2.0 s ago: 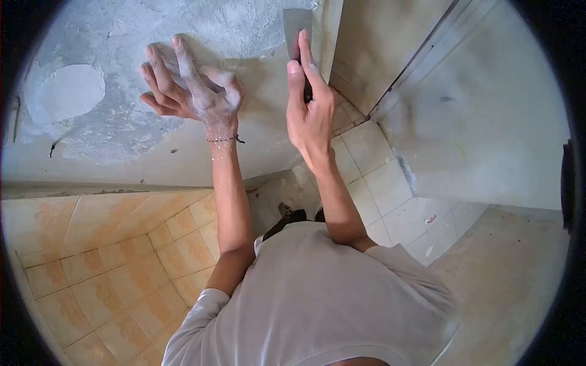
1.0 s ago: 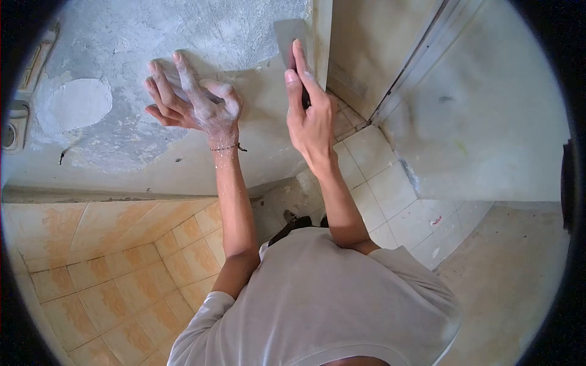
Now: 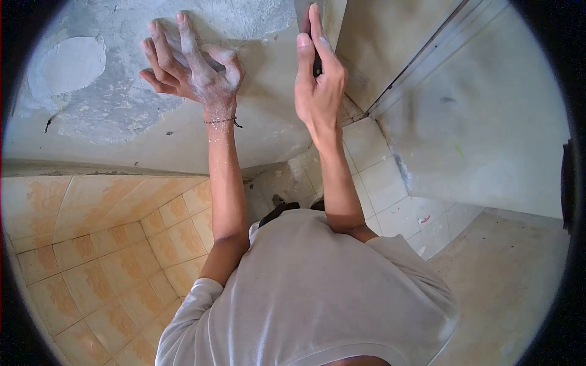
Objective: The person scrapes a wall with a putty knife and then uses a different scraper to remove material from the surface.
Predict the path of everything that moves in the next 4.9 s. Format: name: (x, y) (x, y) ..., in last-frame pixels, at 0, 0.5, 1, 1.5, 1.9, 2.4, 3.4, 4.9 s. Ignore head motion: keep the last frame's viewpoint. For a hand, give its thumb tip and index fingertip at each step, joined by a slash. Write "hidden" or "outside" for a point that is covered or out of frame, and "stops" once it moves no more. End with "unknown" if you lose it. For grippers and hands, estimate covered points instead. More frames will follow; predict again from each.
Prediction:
right hand: (304, 41)/(313, 15) (300, 40)/(312, 14) (310, 33)/(317, 9) (310, 35)/(320, 7) (312, 39)/(321, 9) (311, 43)/(318, 12) (316, 38)/(322, 10) (307, 48)/(311, 25)

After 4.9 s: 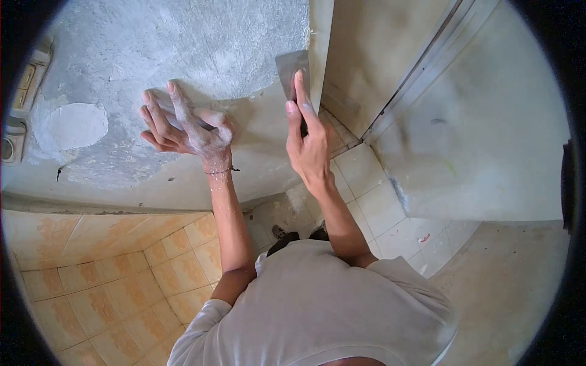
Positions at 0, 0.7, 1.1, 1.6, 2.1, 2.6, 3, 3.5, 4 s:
putty knife with gray and yellow handle: (297, 93) (302, 91) (303, 84) (300, 89) (301, 88) (300, 84) (304, 84) (314, 79) (315, 59)
right hand: (293, 106)/(296, 79) (299, 98)/(309, 64) (299, 99)/(308, 66) (294, 97)/(300, 64) (297, 99)/(300, 69) (298, 92)/(306, 56) (299, 95)/(307, 61) (311, 87)/(314, 59) (313, 72)/(309, 45)

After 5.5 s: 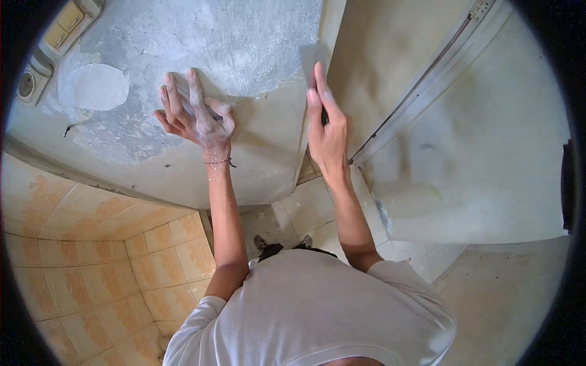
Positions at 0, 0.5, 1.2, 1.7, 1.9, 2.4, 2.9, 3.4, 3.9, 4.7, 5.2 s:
putty knife with gray and yellow handle: (317, 84) (316, 87) (324, 74) (313, 138) (318, 150) (327, 122) (281, 119) (271, 119) (270, 116) (282, 108) (272, 115)
left hand: (223, 99)/(192, 71) (217, 98)/(192, 69) (218, 100)/(193, 71) (217, 100)/(193, 71) (219, 98)/(192, 70) (213, 137)/(186, 115) (210, 137)/(180, 111) (207, 134)/(179, 109) stops
right hand: (313, 95)/(319, 70) (313, 95)/(319, 69) (323, 82)/(321, 59) (312, 143)/(314, 123) (319, 160)/(335, 131) (329, 128)/(331, 113) (270, 127)/(286, 97) (260, 126)/(275, 99) (261, 125)/(279, 98) (269, 115)/(290, 90) (262, 109)/(286, 81)

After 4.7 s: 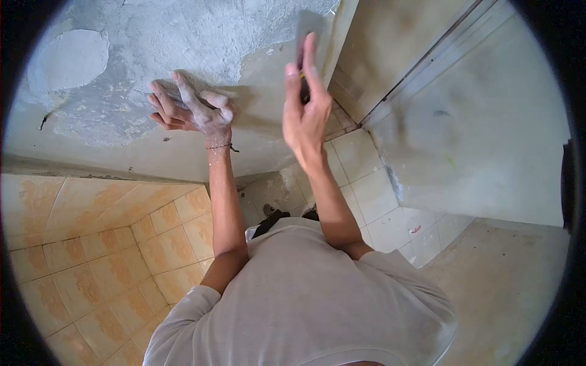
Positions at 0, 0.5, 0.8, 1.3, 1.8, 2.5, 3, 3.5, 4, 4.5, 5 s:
putty knife with gray and yellow handle: (305, 60) (293, 67) (296, 66) (303, 62) (309, 57) (321, 47) (305, 61) (298, 68) (293, 71) stops
right hand: (290, 68)/(313, 41) (280, 60)/(308, 29) (283, 73)/(307, 38) (291, 66)/(315, 37) (300, 57)/(322, 31) (305, 56)/(328, 32) (293, 70)/(316, 40) (285, 76)/(308, 41) (286, 75)/(306, 46) (284, 79)/(305, 46) (279, 82)/(301, 49)

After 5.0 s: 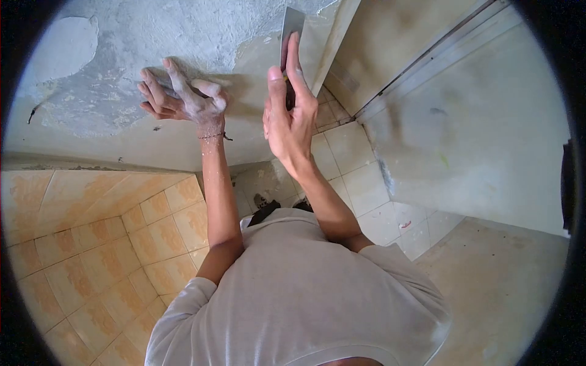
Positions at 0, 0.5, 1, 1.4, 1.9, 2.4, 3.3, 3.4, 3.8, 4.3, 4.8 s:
putty knife with gray and yellow handle: (288, 60) (303, 56) (318, 50) (320, 58) (316, 64) (319, 64) (340, 46) (356, 38) (330, 50) (331, 54) (329, 73)
left hand: (201, 80)/(166, 59) (240, 41)/(190, 2) (233, 39)/outside (240, 18)/outside (248, 19)/outside (246, 21)/outside (243, 21)/outside (243, 22)/outside (249, 15)/outside (246, 17)/outside (233, 24)/outside
right hand: (275, 72)/(300, 38) (291, 67)/(311, 34) (307, 58)/(332, 28) (305, 66)/(332, 32) (301, 69)/(327, 37) (306, 69)/(334, 38) (330, 51)/(343, 33) (347, 42)/(356, 24) (318, 57)/(336, 28) (320, 60)/(333, 30) (329, 68)/(315, 79)

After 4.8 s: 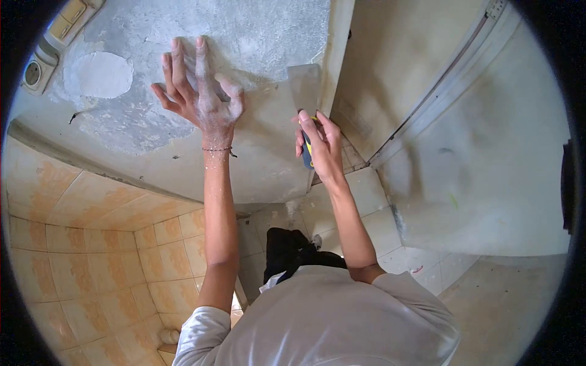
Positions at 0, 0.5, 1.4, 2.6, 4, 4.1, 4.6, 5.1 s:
putty knife with gray and yellow handle: (308, 115) (314, 108) (310, 110) (308, 101) (308, 93) (308, 103) (310, 104) (333, 133)
right hand: (305, 111)/(298, 121) (312, 89)/(309, 116) (311, 92)/(305, 120) (309, 85)/(298, 112) (316, 74)/(304, 107) (314, 81)/(304, 115) (307, 88)/(304, 109) (335, 134)/(329, 128)

